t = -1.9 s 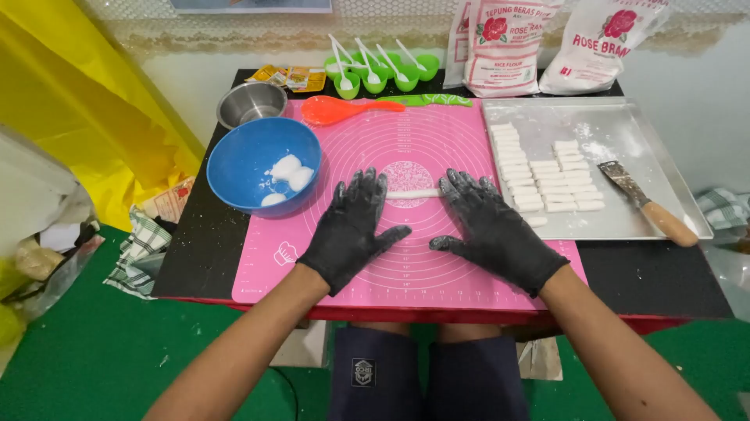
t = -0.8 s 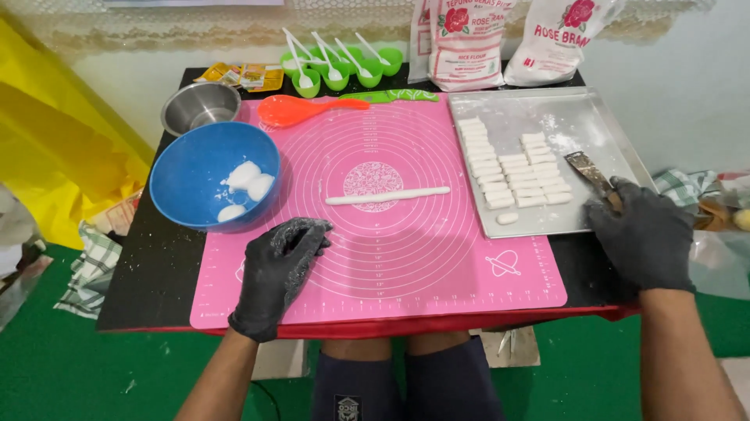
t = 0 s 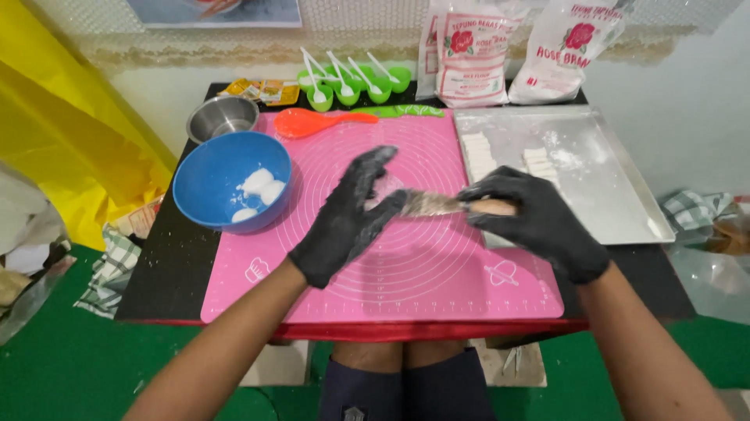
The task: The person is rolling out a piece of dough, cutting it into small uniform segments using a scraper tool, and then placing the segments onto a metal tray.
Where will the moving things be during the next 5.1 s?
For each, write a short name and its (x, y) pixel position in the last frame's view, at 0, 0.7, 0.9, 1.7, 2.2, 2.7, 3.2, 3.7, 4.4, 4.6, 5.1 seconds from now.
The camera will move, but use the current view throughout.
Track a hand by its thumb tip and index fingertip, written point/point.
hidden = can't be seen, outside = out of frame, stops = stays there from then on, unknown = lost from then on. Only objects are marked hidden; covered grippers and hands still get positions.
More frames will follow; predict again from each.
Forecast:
wooden-handled metal scraper: (464, 206) (466, 122) (467, 128) (450, 138) (433, 145) (424, 160) (428, 145) (425, 147) (398, 155) (411, 153) (420, 166)
left hand: (403, 196)/(395, 157) (429, 167)/(427, 160) (423, 185)/(422, 174) (421, 212)/(424, 189) (422, 207)/(420, 190) (422, 205)/(419, 192) (407, 177)/(403, 172) (409, 182)/(402, 179) (404, 185)/(392, 185) (404, 175)/(393, 176) (399, 164)/(394, 157)
right hand: (467, 219)/(469, 191) (450, 141)/(450, 140) (454, 149)/(455, 148) (441, 158)/(446, 154) (427, 165)/(436, 162) (421, 179)/(431, 163) (421, 168)/(427, 168) (419, 166)/(423, 166) (414, 183)/(414, 167) (418, 180)/(422, 169) (422, 194)/(427, 186)

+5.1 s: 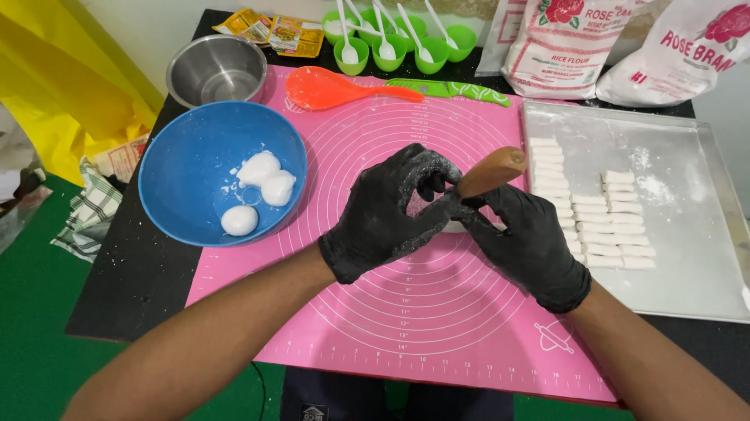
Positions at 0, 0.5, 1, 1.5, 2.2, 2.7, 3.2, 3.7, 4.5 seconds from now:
wooden-handled metal scraper: (475, 185) (450, 191) (422, 196) (483, 173) (408, 166) (396, 174) (389, 176) (402, 171) (505, 114)
left hand: (458, 196)/(453, 185) (437, 176)/(442, 171) (405, 153)/(437, 144) (390, 136)/(429, 132) (408, 160)/(404, 130) (398, 151)/(382, 120) (384, 133)/(384, 116) (369, 117)/(386, 115) (456, 171)/(441, 154)
right hand: (467, 215)/(476, 206) (458, 214)/(464, 209) (442, 217)/(443, 202) (480, 202)/(482, 195) (411, 190)/(418, 189) (408, 202)/(410, 187) (404, 205)/(405, 185) (405, 199)/(409, 187) (475, 146)/(499, 137)

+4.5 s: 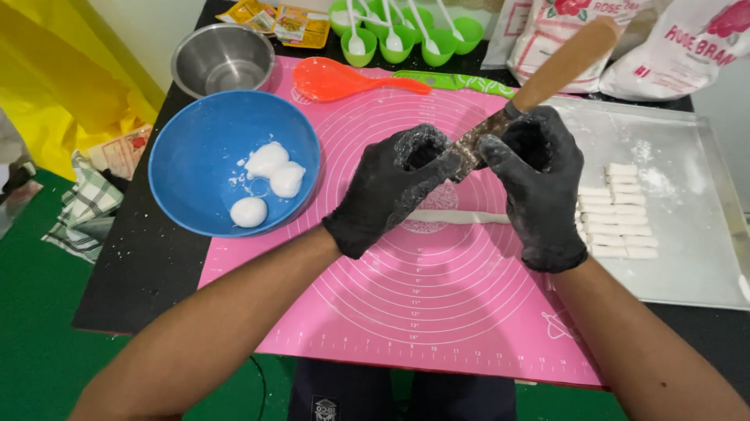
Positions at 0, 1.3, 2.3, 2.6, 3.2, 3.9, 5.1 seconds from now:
wooden-handled metal scraper: (516, 108) (516, 193) (506, 197) (499, 189) (498, 195) (484, 202) (442, 170)
left hand: (467, 164)/(451, 147) (466, 229)/(475, 207) (466, 233)/(466, 213) (469, 232)/(467, 211) (452, 179)/(446, 174) (451, 195)/(450, 182) (406, 134)/(446, 133)
right hand: (485, 140)/(508, 131) (500, 209)/(494, 193) (485, 212)/(491, 193) (482, 207)/(489, 187) (469, 209)/(477, 190) (465, 215)/(476, 195) (431, 187)/(434, 181)

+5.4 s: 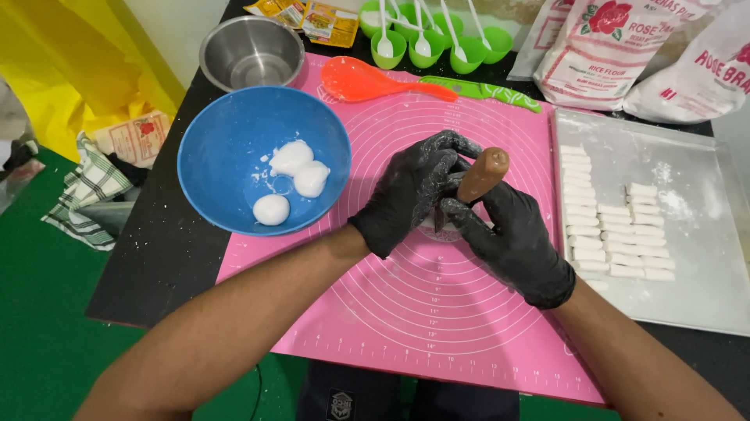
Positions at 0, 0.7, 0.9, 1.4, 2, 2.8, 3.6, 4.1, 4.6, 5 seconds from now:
wooden-handled metal scraper: (468, 189) (457, 180) (443, 176) (433, 183) (518, 145) (560, 145) (566, 140) (574, 126) (538, 146) (540, 155)
left hand: (440, 144)/(469, 142) (425, 108)/(461, 117) (399, 99)/(455, 122) (393, 97)/(452, 125) (412, 100)/(453, 119) (493, 247)/(500, 212) (495, 267)/(497, 203) (488, 268)/(485, 196) (484, 269)/(478, 188) (485, 271)/(477, 191)
right hand: (456, 211)/(462, 201) (437, 202)/(442, 196) (428, 196)/(435, 189) (415, 202)/(423, 196) (487, 165)/(500, 159) (539, 155)/(548, 158) (545, 146)/(552, 145) (548, 134)/(556, 129) (519, 159)/(524, 160) (523, 169)/(528, 171)

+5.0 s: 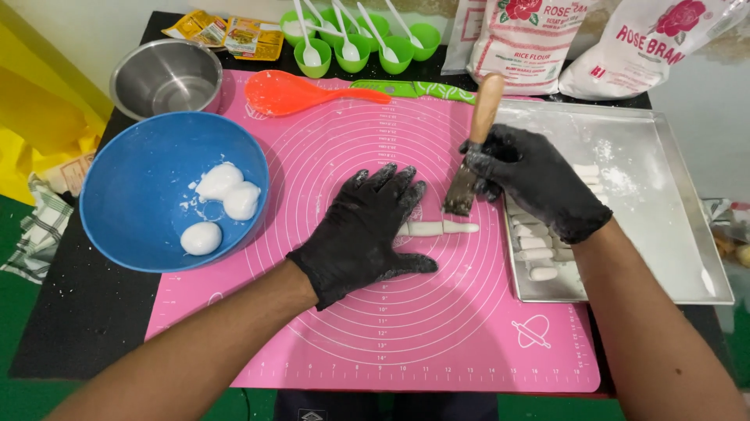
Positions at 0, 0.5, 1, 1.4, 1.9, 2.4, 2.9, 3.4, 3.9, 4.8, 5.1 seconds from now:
wooden-handled metal scraper: (475, 145) (469, 162) (463, 191) (471, 190) (479, 184) (493, 178) (469, 143) (444, 151) (441, 144) (433, 152) (432, 154)
tapered white dough segment: (462, 227) (463, 234) (466, 263) (467, 261) stops
left hand: (433, 268)/(417, 189) (433, 268)/(419, 189) (436, 269)/(420, 189) (436, 271)/(422, 189) (455, 260)/(442, 220) (452, 285)/(449, 257) (443, 225)/(441, 215) (398, 196)/(401, 186) (389, 196)/(399, 183) (394, 198)/(399, 183) (401, 201)/(400, 182)
right hand: (460, 161)/(467, 162) (454, 179)/(464, 185) (457, 215)/(453, 205) (470, 214)/(465, 200) (476, 201)/(469, 198) (491, 192)/(485, 188) (458, 158)/(453, 145) (428, 170)/(435, 171) (427, 168)/(436, 167) (422, 176)/(429, 175) (421, 177)/(427, 177)

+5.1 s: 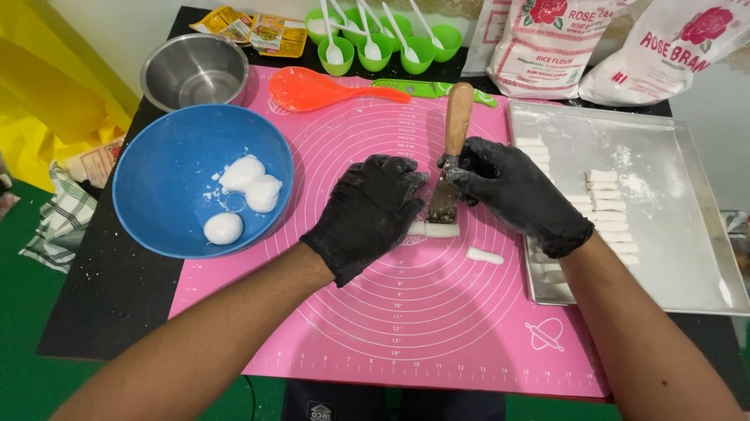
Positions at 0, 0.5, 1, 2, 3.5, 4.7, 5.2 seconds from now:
wooden-handled metal scraper: (452, 154) (451, 160) (453, 169) (526, 122) (476, 204) (492, 195) (499, 148)
thick white dough segment: (442, 230) (442, 235) (442, 242) (451, 178) (433, 160) (424, 156) (423, 148)
left hand: (418, 199)/(418, 181) (423, 200)/(419, 179) (424, 202)/(417, 179) (449, 171)/(454, 169) (420, 164)/(431, 151) (422, 144)/(429, 152) (417, 155)/(423, 146)
right hand: (440, 176)/(446, 176) (442, 177)/(447, 182) (445, 188)/(448, 190) (513, 134)/(511, 127) (468, 205)/(464, 172) (477, 181)/(481, 168) (484, 156)/(489, 143)

